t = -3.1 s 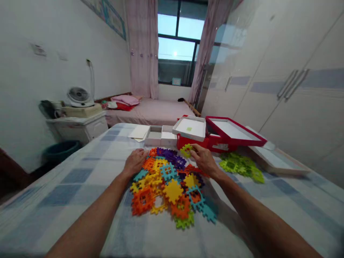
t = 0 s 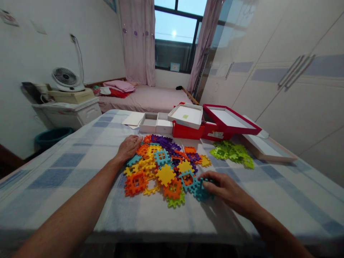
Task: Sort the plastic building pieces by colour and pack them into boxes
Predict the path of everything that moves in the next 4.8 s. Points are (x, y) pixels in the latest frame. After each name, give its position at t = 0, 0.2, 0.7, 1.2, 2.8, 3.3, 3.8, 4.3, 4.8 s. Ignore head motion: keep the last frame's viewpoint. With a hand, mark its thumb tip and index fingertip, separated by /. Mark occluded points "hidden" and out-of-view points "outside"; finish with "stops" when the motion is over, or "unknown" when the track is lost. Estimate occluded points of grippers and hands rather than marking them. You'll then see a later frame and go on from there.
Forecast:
bunch of teal building pieces: (202, 188) (202, 192) (207, 193) (194, 186) (249, 170) (259, 178) (268, 185) stops
bunch of teal building pieces: hidden hidden hidden hidden hidden hidden (164, 167) (177, 148) (156, 141)
left hand: (142, 138)/(143, 145) (142, 138)/(143, 144) (143, 138)/(143, 145) (142, 138)/(143, 144) (142, 139)/(143, 143) (142, 138)/(142, 145) (142, 138)/(143, 144) (141, 133)/(144, 133) (146, 145)/(144, 137)
right hand: (203, 183)/(199, 182) (199, 196)/(199, 190) (206, 193)/(209, 175) (192, 187)/(193, 173) (248, 161)/(244, 160) (246, 165)/(246, 160) (165, 172)/(165, 161) (183, 145)/(181, 143) (165, 141)/(162, 141)

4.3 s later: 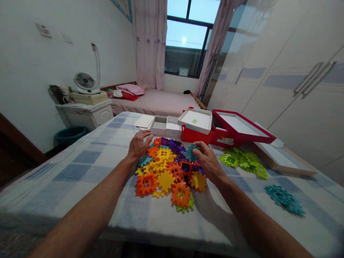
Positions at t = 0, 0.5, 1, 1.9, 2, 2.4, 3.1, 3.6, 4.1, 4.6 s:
bunch of teal building pieces: (191, 153) (168, 144) (161, 147) (164, 146) (165, 146) (169, 138) (323, 187) (306, 193) (296, 191) (296, 191)
left hand: (153, 136)/(154, 136) (157, 147)/(155, 139) (150, 142)/(151, 144) (159, 143)/(162, 139) (160, 143)/(162, 138) (156, 140)/(158, 135) (159, 145)/(159, 142) (158, 145)/(159, 143) (160, 145)/(161, 144) (154, 145)/(158, 144)
right hand: (193, 150)/(191, 148) (175, 144)/(172, 144) (165, 152)/(166, 151) (165, 147)/(163, 144) (165, 147)/(164, 144) (171, 137)/(172, 135) (299, 185)/(297, 185) (284, 189)/(292, 181) unknown

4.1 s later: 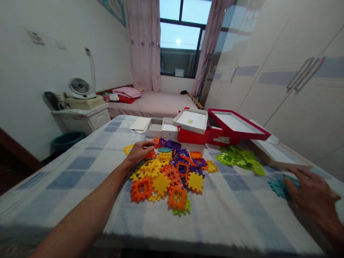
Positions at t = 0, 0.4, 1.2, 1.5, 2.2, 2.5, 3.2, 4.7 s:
bunch of teal building pieces: hidden hidden (169, 153) (169, 154) (148, 153) (152, 146) (138, 158) (242, 165)
left hand: (156, 147)/(157, 145) (150, 147)/(154, 146) (142, 144)/(147, 142) (139, 142)/(144, 139) (137, 140)/(141, 136) (137, 139)/(142, 135) (131, 137)/(138, 134) (126, 134)/(135, 134)

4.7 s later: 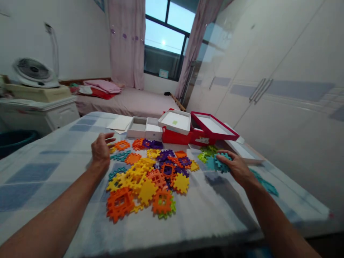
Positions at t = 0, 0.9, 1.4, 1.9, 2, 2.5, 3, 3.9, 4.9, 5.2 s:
bunch of teal building pieces: (219, 163) (250, 174) hidden hidden hidden hidden hidden hidden hidden hidden
bunch of teal building pieces: (120, 156) (120, 156) (120, 156) (120, 157) (120, 157) (117, 166) (112, 172) (256, 170) (251, 172) hidden
left hand: (103, 134)/(114, 135) (101, 134)/(112, 135) (93, 136)/(108, 135) (95, 135)/(110, 134) (95, 134)/(110, 134) (94, 134)/(109, 134) (90, 134)/(106, 134) (97, 136)/(108, 138) (141, 224)/(152, 175) (155, 186)/(157, 164)

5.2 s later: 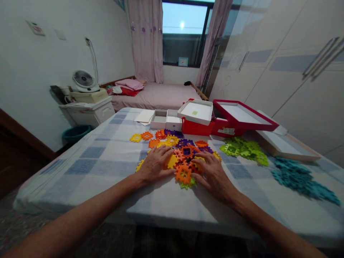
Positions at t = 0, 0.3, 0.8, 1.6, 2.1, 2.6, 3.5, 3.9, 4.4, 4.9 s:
lime green building piece: (188, 182) (189, 178) (188, 171) (192, 166) (205, 162) (197, 144) (234, 144) hidden hidden hidden
solid yellow square piece: (203, 170) (203, 170) (203, 170) (203, 170) (203, 170) (203, 170) (203, 170) (203, 167) (212, 156) (217, 158)
left hand: (175, 171)/(176, 152) (177, 155)/(175, 145) (170, 143)/(168, 136) (166, 142)/(165, 137) (166, 142)/(165, 137) (172, 149)/(171, 136) (156, 134)/(158, 132) (153, 133)/(155, 132) stops
right hand: (192, 175)/(191, 162) (185, 184)/(185, 168) (196, 173)/(188, 163) (200, 172)/(191, 160) (210, 171)/(205, 156) (200, 150)/(196, 144) (233, 144)/(236, 138) (200, 173)/(203, 161) (210, 157)/(214, 152) (216, 159)/(218, 151)

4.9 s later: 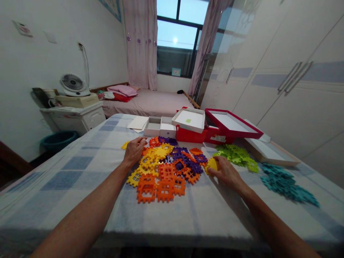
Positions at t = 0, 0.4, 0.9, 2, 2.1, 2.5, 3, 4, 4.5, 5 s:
solid yellow square piece: (212, 166) (215, 165) (174, 154) (173, 156) (173, 156) (173, 156) (173, 156) (173, 156) (173, 156) hidden
bunch of orange building pieces: (166, 186) (166, 186) (166, 186) (169, 166) (153, 182) (145, 188) (155, 192) (247, 182) stops
orange window square piece: (179, 186) (179, 186) (179, 186) (179, 186) (179, 186) (179, 186) (179, 186) (179, 186) (194, 184) (197, 178)
left hand: (146, 139)/(148, 139) (146, 139)/(149, 139) (147, 140)/(150, 141) (148, 141)/(152, 142) (148, 141)/(152, 142) (148, 141)/(152, 142) (148, 142)/(152, 142) (148, 142)/(151, 142) (160, 149)/(163, 147) (180, 177)/(183, 167)
right hand: (211, 167)/(212, 159) (212, 166)/(214, 158) (171, 164)/(173, 143) (168, 174)/(171, 165) (158, 184)/(161, 176) (149, 194)/(149, 183) (165, 197)/(162, 184) (212, 189)/(210, 180) (193, 189)/(196, 177) (194, 181)/(199, 166)

